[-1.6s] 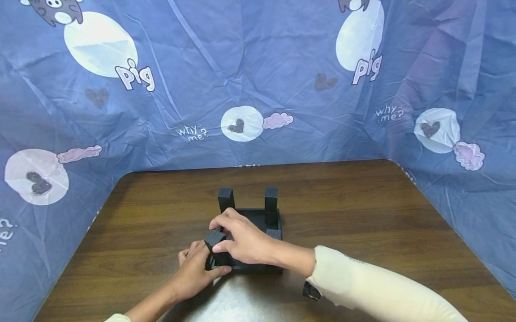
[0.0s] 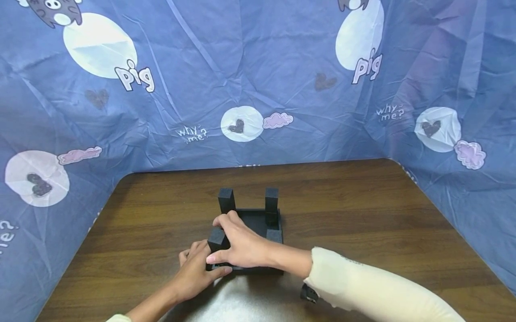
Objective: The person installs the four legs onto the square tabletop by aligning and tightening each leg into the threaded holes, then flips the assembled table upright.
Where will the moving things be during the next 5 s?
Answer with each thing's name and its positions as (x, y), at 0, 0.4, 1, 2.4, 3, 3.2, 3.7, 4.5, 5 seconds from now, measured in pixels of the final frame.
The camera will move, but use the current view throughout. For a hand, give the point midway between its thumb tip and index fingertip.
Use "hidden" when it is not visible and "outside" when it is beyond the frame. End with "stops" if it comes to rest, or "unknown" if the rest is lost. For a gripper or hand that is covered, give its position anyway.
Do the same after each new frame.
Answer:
left hand: (230, 250) (229, 249) (230, 251) (229, 248) (229, 248) (228, 248) (220, 246) (208, 240) (216, 236)
right hand: (210, 237) (212, 240) (208, 237) (214, 236) (214, 236) (214, 236) (224, 224) (262, 211) (276, 228)

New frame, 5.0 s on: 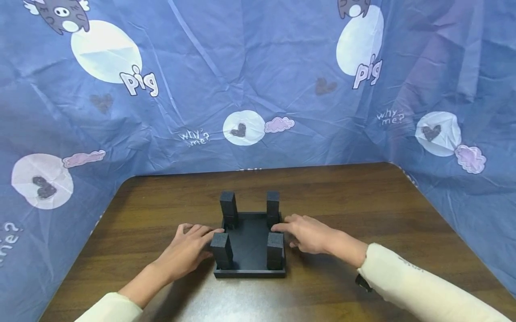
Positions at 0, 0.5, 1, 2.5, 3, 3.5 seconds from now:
black square tabletop with attached legs: (250, 243) (251, 243) (250, 244) (257, 243) (258, 235) hidden
black rectangular table leg: (222, 250) (222, 251) (222, 251) (225, 230) (227, 198) hidden
right hand: (278, 231) (283, 242) (283, 240) (293, 237) (292, 231) unknown

